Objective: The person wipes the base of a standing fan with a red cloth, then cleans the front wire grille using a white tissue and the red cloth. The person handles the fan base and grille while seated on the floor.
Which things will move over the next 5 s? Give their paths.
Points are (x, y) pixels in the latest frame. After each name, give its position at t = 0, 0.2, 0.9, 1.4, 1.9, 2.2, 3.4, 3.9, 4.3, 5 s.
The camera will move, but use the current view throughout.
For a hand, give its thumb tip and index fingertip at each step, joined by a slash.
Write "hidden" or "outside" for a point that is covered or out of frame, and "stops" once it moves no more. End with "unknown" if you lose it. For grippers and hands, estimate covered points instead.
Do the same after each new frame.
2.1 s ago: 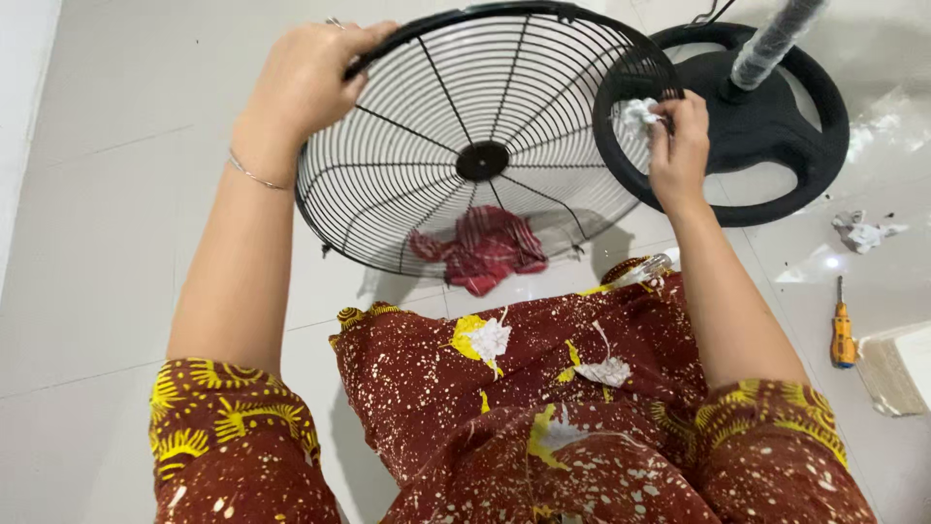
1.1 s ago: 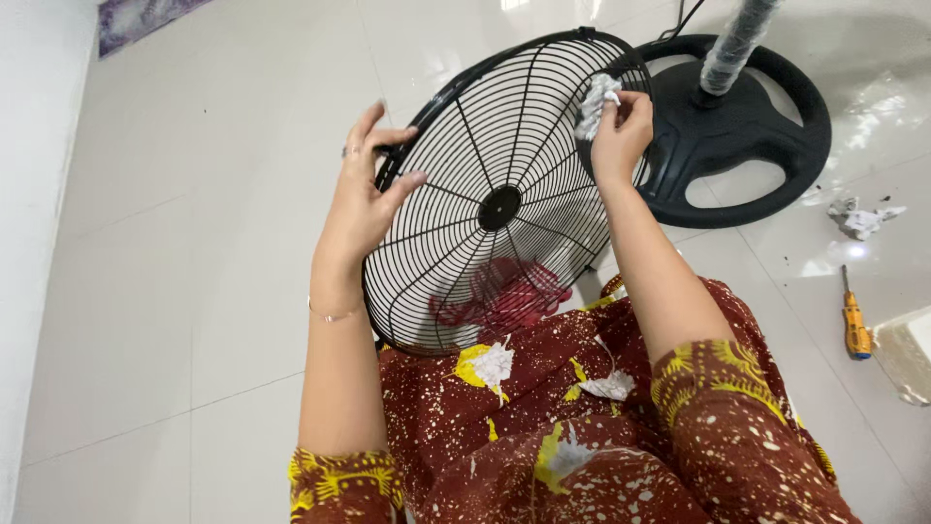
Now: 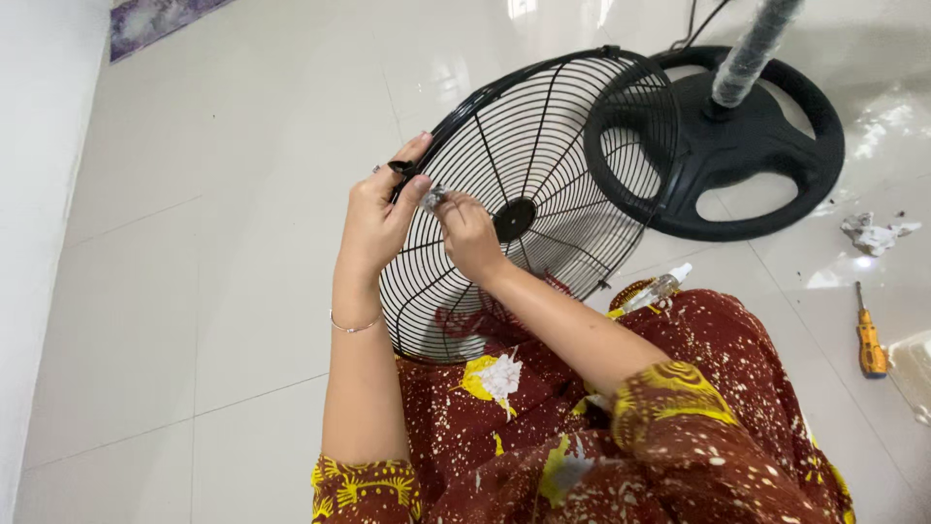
black wire fan grille: (515, 217) (513, 219) (507, 223) (503, 222) (499, 229) (498, 231) (500, 247) (495, 242) (426, 222) (425, 198)
crumpled white tissue: (433, 198) (507, 141) (519, 174) (553, 156) (484, 127) (427, 250) (420, 287) (545, 261) (661, 240) (660, 229)
red checked cloth: (502, 311) (502, 311) (502, 311) (502, 311) (502, 311) (502, 311) (502, 311) (502, 311) (502, 311) (569, 257)
left hand: (427, 175)/(426, 140) (432, 174)/(433, 143) (430, 179)/(424, 139) (429, 178)/(424, 138) (429, 180)/(422, 141) (410, 177)/(408, 147) (433, 173)/(440, 138) (398, 193)/(422, 152) (268, 195)/(271, 193) (264, 180)/(243, 211)
right hand: (442, 211)/(438, 204) (529, 134)/(515, 137) (527, 177)/(522, 161) (585, 147)/(561, 138) (493, 156)/(482, 136) (434, 245)/(423, 240) (429, 294)/(412, 288) (564, 270)/(554, 262) (667, 243)/(667, 239) (601, 247)/(597, 232)

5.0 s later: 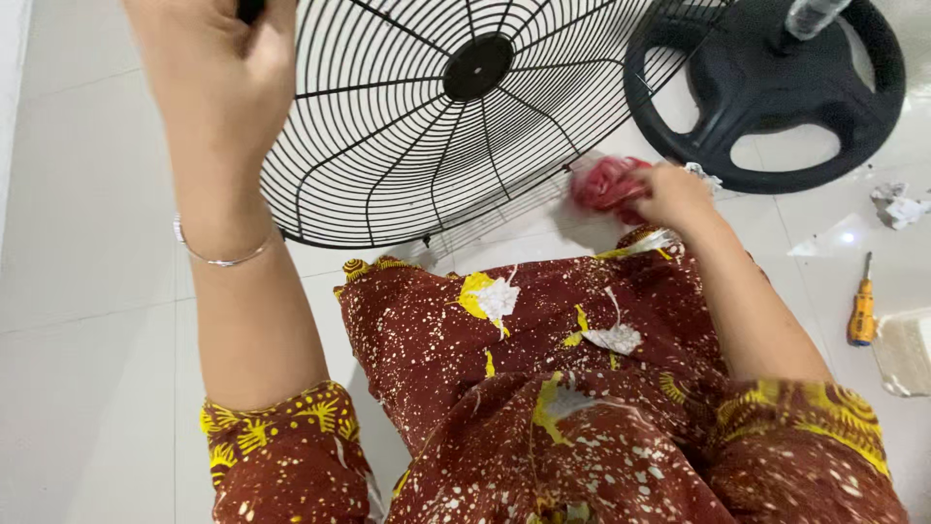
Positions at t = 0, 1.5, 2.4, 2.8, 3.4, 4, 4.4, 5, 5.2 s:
black wire fan grille: (477, 67) (593, 58) (572, 33) (583, 81) (562, 98) (585, 67) (573, 78) (563, 81) (568, 87)
red checked cloth: (610, 186) (710, 235) (606, 215) (716, 206) (761, 114) (590, 20) outside (470, 98) (497, 210)
left hand: outside/(246, 34) (413, 10)/outside outside (445, 38)/outside (442, 43)/outside (493, 36)/outside (473, 15)/outside (461, 10)/outside (445, 12)/outside
right hand: (643, 183)/(642, 165) (610, 268)/(616, 251) (538, 241)/(539, 201) (737, 179)/(749, 182) (778, 112)/(827, 88) (551, 37)/outside (618, 4)/outside (424, 132)/(478, 84) (497, 226)/(478, 232)

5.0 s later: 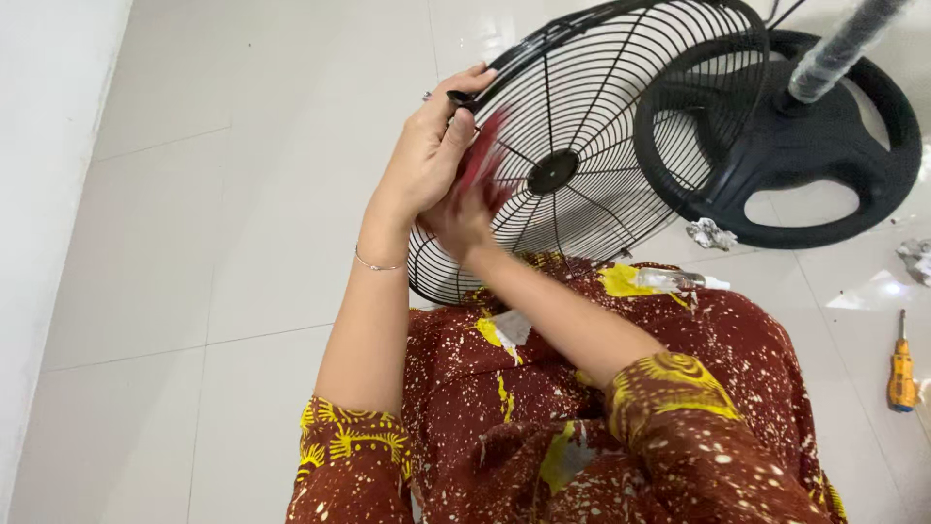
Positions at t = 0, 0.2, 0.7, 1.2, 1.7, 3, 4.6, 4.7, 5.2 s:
black wire fan grille: (557, 167) (561, 172) (556, 176) (544, 177) (558, 173) (559, 175) (579, 162) stops
red checked cloth: (477, 172) (505, 268) (469, 203) (654, 198) (449, 259) (567, 251) (542, 263) (513, 271) (609, 125)
left hand: (466, 114)/(483, 87) (453, 115)/(477, 94) (475, 113)/(489, 90) (435, 127)/(455, 97) (441, 128)/(453, 99) (449, 131)/(449, 100) (464, 127)/(461, 98) (463, 124)/(459, 95) (474, 123)/(472, 94)
right hand: (436, 197)/(486, 156) (505, 281)/(487, 286) (447, 211)/(452, 167) (647, 218)/(695, 180) (450, 265)/(448, 260) (581, 232)/(618, 206) (531, 277)/(540, 255) (503, 287)/(501, 266) (606, 142)/(609, 118)

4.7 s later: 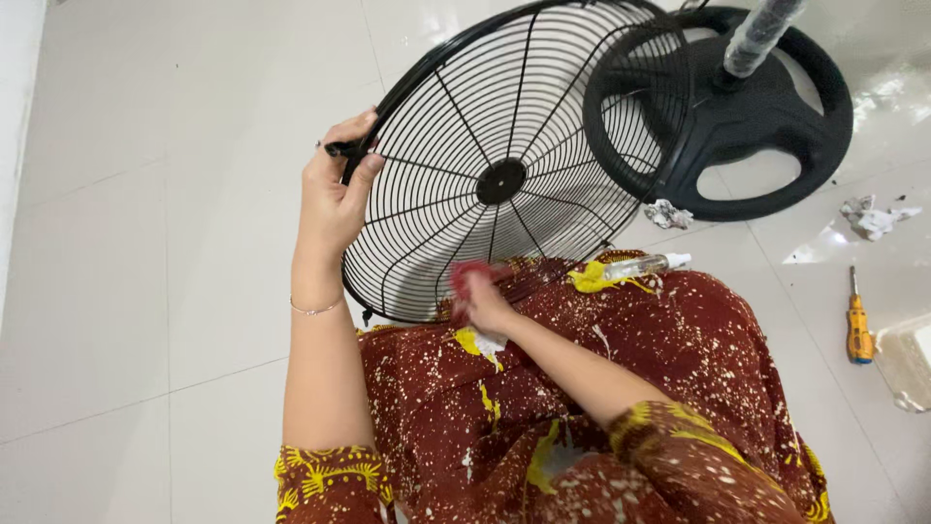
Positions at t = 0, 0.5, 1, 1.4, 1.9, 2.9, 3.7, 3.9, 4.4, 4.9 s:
black wire fan grille: (503, 178) (498, 182) (503, 178) (499, 190) (505, 193) (499, 194) (496, 193) (494, 199) stops
red checked cloth: (470, 285) (537, 134) (424, 279) (469, 247) (540, 265) (390, 276) (447, 139) (410, 233) (416, 214) (425, 246)
left hand: (382, 154)/(373, 127) (391, 153)/(385, 125) (395, 150)/(391, 121) (385, 153)/(384, 130) (403, 166)/(399, 140) (361, 170)/(394, 128) (382, 161)/(396, 131) (390, 165)/(399, 134) (396, 170)/(406, 138) (389, 169)/(405, 140)
right hand: (461, 303)/(457, 282) (538, 150)/(535, 128) (440, 300)/(418, 279) (475, 259)/(474, 253) (538, 255)/(552, 261) (402, 269)/(390, 244) (446, 167)/(430, 144) (418, 230)/(406, 209) (415, 227)/(411, 204) (422, 252)/(412, 182)

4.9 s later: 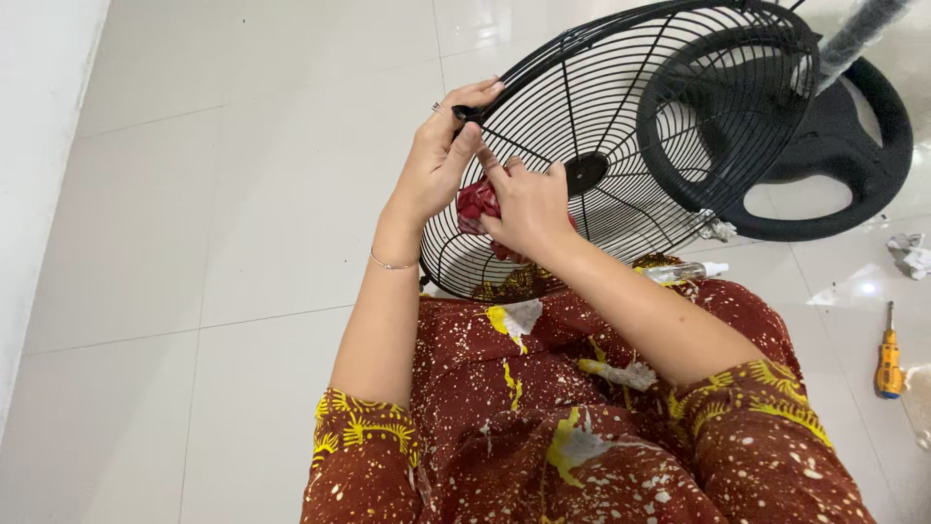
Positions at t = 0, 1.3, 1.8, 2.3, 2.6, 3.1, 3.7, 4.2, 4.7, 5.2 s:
red checked cloth: (486, 213) (520, 96) (620, 229) (645, 169) (576, 181) (568, 214) (612, 196) (594, 199) (594, 61) (653, 221)
left hand: (478, 123)/(495, 97) (470, 126)/(480, 90) (459, 128)/(484, 89) (460, 118)/(479, 84) (458, 116)/(474, 79) (456, 115)/(472, 80) (464, 123)/(485, 84) stops
right hand: (482, 219)/(484, 146) (512, 109)/(509, 109) (624, 229)/(636, 220) (643, 191)/(665, 168) (567, 210)/(567, 182) (565, 237)/(569, 213) (575, 219)/(582, 179) (574, 227)/(571, 195) (579, 106)/(571, 98) (666, 211)/(681, 211)

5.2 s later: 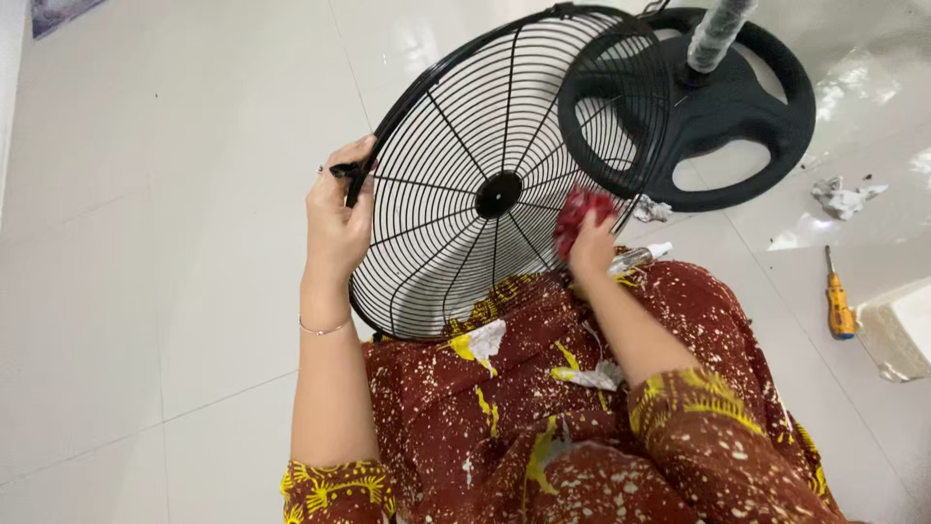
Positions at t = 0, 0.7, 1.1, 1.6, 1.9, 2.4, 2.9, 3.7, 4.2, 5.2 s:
black wire fan grille: (500, 191) (495, 185) (506, 175) (512, 181) (503, 185) (497, 187) (495, 189) (493, 202) (482, 194) (514, 180)
red checked cloth: (583, 220) (610, 42) (606, 187) (510, 259) (635, 192) (393, 277) (457, 274) (424, 232) (416, 268) (463, 133)
left hand: (366, 175)/(371, 144) (353, 168)/(366, 133) (362, 166)/(379, 130) (381, 176)/(402, 139) (372, 180)/(387, 147) (405, 171)/(407, 138) (408, 176)/(403, 143) (382, 183)/(398, 146) (383, 172)/(380, 134) (392, 171)/(409, 125)
right hand: (592, 208)/(607, 205) (610, 53)/(624, 23) (588, 213)/(588, 197) (517, 285)/(503, 280) (629, 212)/(632, 196) (409, 297)/(396, 267) (459, 303)/(443, 270) (450, 223)/(434, 212) (423, 297)/(404, 301) (453, 156)/(446, 129)

